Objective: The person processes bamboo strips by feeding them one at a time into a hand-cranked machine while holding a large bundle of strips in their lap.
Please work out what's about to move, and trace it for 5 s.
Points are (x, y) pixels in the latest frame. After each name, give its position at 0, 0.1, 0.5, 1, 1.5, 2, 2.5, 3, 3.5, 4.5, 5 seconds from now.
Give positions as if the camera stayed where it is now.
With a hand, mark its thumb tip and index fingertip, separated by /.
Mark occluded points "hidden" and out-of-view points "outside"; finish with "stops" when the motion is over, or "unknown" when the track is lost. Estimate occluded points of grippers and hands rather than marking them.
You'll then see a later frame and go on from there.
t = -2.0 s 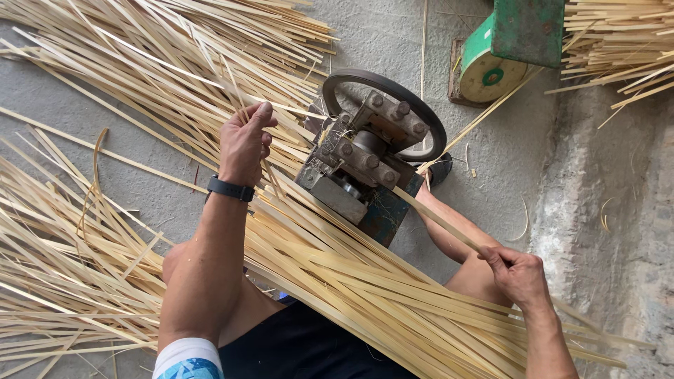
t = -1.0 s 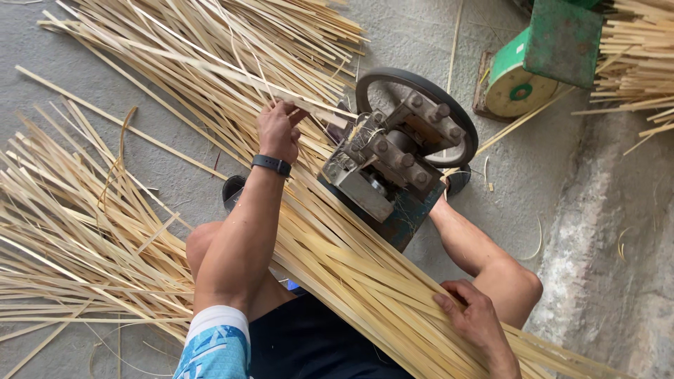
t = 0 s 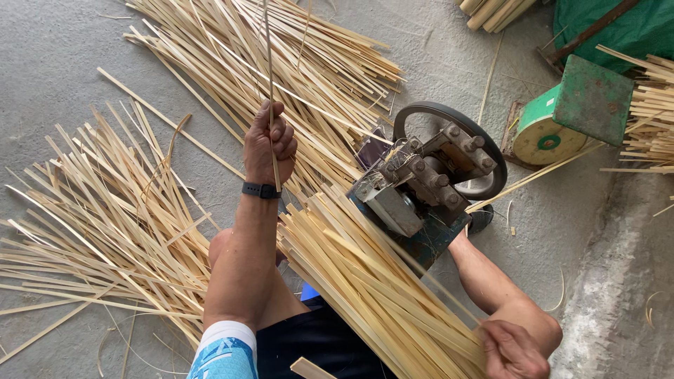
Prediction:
thin bamboo strip: (271, 93) (268, 90) (268, 101) (311, 111) (346, 124) (337, 131) (328, 126) (281, 105) (290, 94) (340, 94) (337, 217)
flat bamboo strip: (479, 323) (496, 324) (579, 354) (576, 337) (555, 314) (395, 186) (281, 99) hidden hidden hidden hidden
flat bamboo strip: hidden hidden hidden hidden hidden hidden (490, 334) (576, 339) (506, 275) (367, 130) (352, 217)
left hand: (262, 104)/(279, 108) (261, 104)/(277, 106) (278, 109)/(284, 118) (325, 120)/(328, 125) (358, 134)/(358, 135) (359, 145)/(360, 151) (334, 127)/(336, 128) (273, 104)/(289, 104) (288, 96)/(305, 97) (344, 92)/(356, 93) (337, 225)/(360, 233)
right hand: (486, 329)/(488, 323) (508, 333)/(511, 328) (564, 359)/(562, 360) (587, 354)/(599, 371) (532, 297)/(537, 294) (512, 297)/(516, 292) (472, 325)/(471, 317) (584, 348)/(586, 349) (508, 285)/(514, 274) (505, 295)/(512, 287) (438, 274)/(441, 253)

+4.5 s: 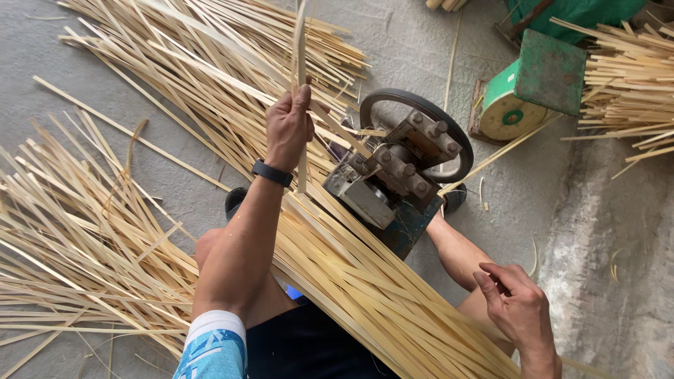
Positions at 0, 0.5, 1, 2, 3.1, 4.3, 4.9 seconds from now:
thin bamboo strip: (300, 89) (305, 214) (61, 120) hidden hidden hidden hidden
flat bamboo strip: (332, 124) (321, 213) hidden hidden hidden hidden hidden
flat bamboo strip: hidden hidden (537, 205) (523, 285) (339, 152) hidden hidden
left hand: (303, 87)/(317, 87) (305, 223)/(330, 228) (19, 105)/(51, 83) (272, 109)/(281, 117) (305, 108)/(315, 110) (179, 327)/(120, 363) (271, 137)/(257, 120)
right hand: (478, 274)/(484, 265) (407, 262)/(407, 241) (557, 202)/(551, 191) (494, 267)/(502, 258) (452, 293)/(455, 282) (536, 293)/(535, 299) (492, 260)/(499, 272)

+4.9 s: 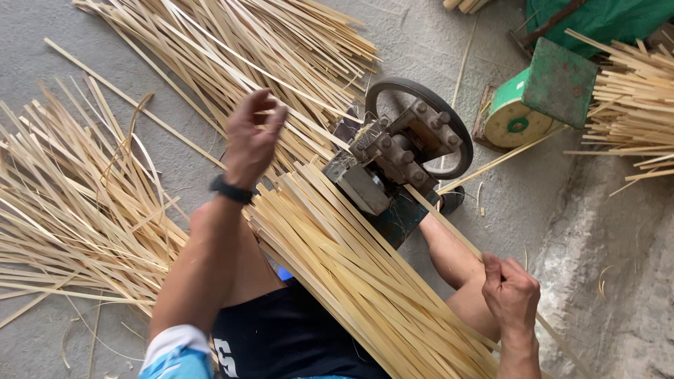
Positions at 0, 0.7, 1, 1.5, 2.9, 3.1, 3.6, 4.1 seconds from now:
flat bamboo strip: (495, 268) (262, 92) hidden hidden hidden hidden hidden hidden
flat bamboo strip: hidden (514, 266) (446, 221) (384, 162) outside (29, 281) hidden hidden
flat bamboo strip: hidden hidden hidden hidden (511, 259) (510, 275) (523, 292) (443, 229)
left hand: (283, 113)/(270, 95) (325, 105)/(324, 102) (330, 101)/(330, 100) (345, 101)/(325, 98) (57, 236)/(42, 224) (84, 300)/(83, 307) (206, 143)/(178, 127) (280, 164)/(272, 144)
right hand: (485, 254)/(491, 266) (515, 267)/(522, 272) (494, 270)/(500, 264) (482, 275)/(490, 266) (505, 270)/(507, 267) (517, 270)/(521, 267) (482, 258)/(486, 254) (499, 286)/(513, 283)

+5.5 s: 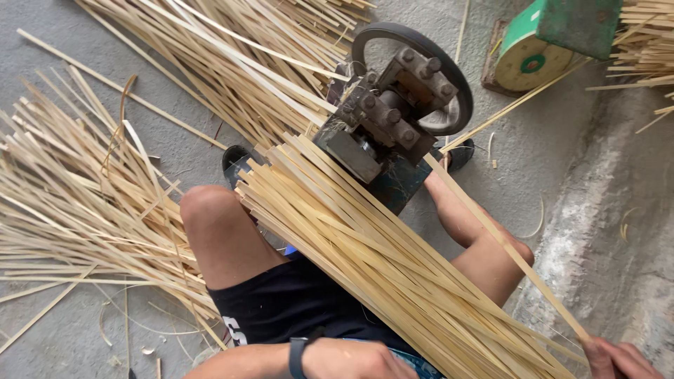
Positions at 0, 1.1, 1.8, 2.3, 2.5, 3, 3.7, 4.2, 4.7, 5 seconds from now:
flat bamboo strip: (574, 326) (454, 178) hidden hidden hidden hidden hidden hidden hidden hidden
flat bamboo strip: hidden (495, 249) (501, 217) (417, 151) (315, 92) hidden hidden hidden hidden hidden
flat bamboo strip: hidden hidden hidden (439, 256) (468, 256) (544, 259) (508, 284) (539, 245) (501, 232) (451, 194)
left hand: outside (356, 174)/(363, 174) (308, 66)/(312, 70) (314, 63)/(317, 66) (312, 62)/(314, 65) (310, 65)/(312, 67) (312, 67)/(315, 71) (316, 72)/(319, 75) (315, 67)/(316, 69) (315, 64)/(314, 66)
right hand: (589, 336)/(592, 336) (483, 241)/(483, 225) (415, 199)/(419, 187) (414, 240)/(418, 234) (451, 259)/(455, 249) (517, 259)/(528, 252) (500, 270)/(482, 268) (499, 220)/(502, 213) (450, 193)/(451, 192) (470, 212)/(470, 209)

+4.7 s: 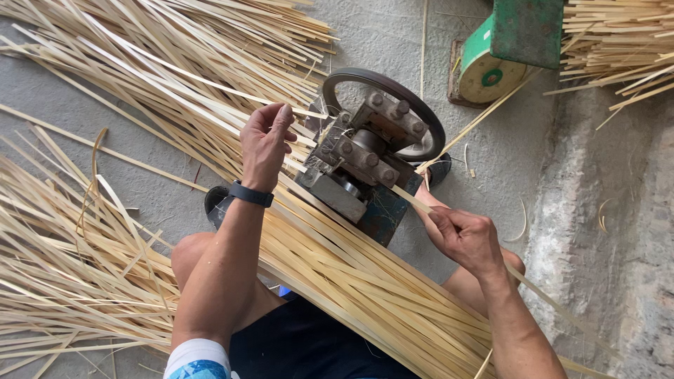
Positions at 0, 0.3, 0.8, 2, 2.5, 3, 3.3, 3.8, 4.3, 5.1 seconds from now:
flat bamboo strip: (484, 247) (433, 215) (200, 88) hidden hidden hidden hidden hidden hidden hidden
flat bamboo strip: hidden hidden hidden (503, 258) (329, 144) hidden hidden hidden hidden hidden
flat bamboo strip: hidden hidden hidden hidden hidden (470, 281) (540, 284) (523, 259) (369, 168) (229, 122)
left hand: (288, 109)/(289, 109) (288, 107)/(287, 106) (290, 111)/(284, 107) (289, 108)/(292, 108) (288, 106)/(290, 106) (289, 108)/(290, 107) (289, 105)/(289, 104) (290, 105)/(285, 101) (280, 104)/(249, 98) (298, 188)/(296, 177)
right hand: (432, 214)/(433, 212) (453, 228)/(453, 224) (511, 342)/(496, 306) (432, 211)/(432, 207) (441, 238)/(448, 234) (450, 274)/(451, 266) (548, 285)/(550, 287) (483, 230)/(488, 225) (499, 247)/(499, 241) (486, 251)/(488, 237)

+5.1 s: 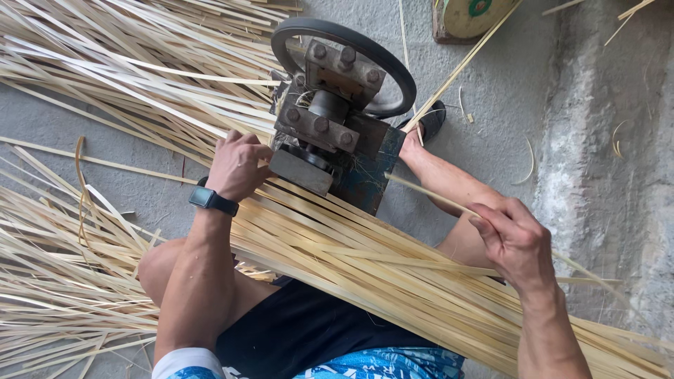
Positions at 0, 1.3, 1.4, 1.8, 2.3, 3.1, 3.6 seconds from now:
flat bamboo strip: (184, 114) (225, 324) (148, 316) hidden hidden hidden hidden
flat bamboo strip: (516, 237) (455, 173) (441, 168) (285, 94) hidden hidden hidden
flat bamboo strip: hidden hidden hidden hidden (425, 241) (508, 217) (468, 198)
left hand: (272, 173)/(268, 162) (43, 301)/(9, 292) (67, 313)/(36, 311) (65, 361)/(57, 372) (164, 343)/(173, 357) (204, 96)/(199, 87) (228, 86)/(229, 92)
right hand: (471, 217)/(472, 201) (449, 175)/(452, 167) (462, 173)/(461, 167) (451, 194)/(454, 185) (434, 245)/(431, 238) (475, 200)/(482, 199) (475, 202)/(484, 199)

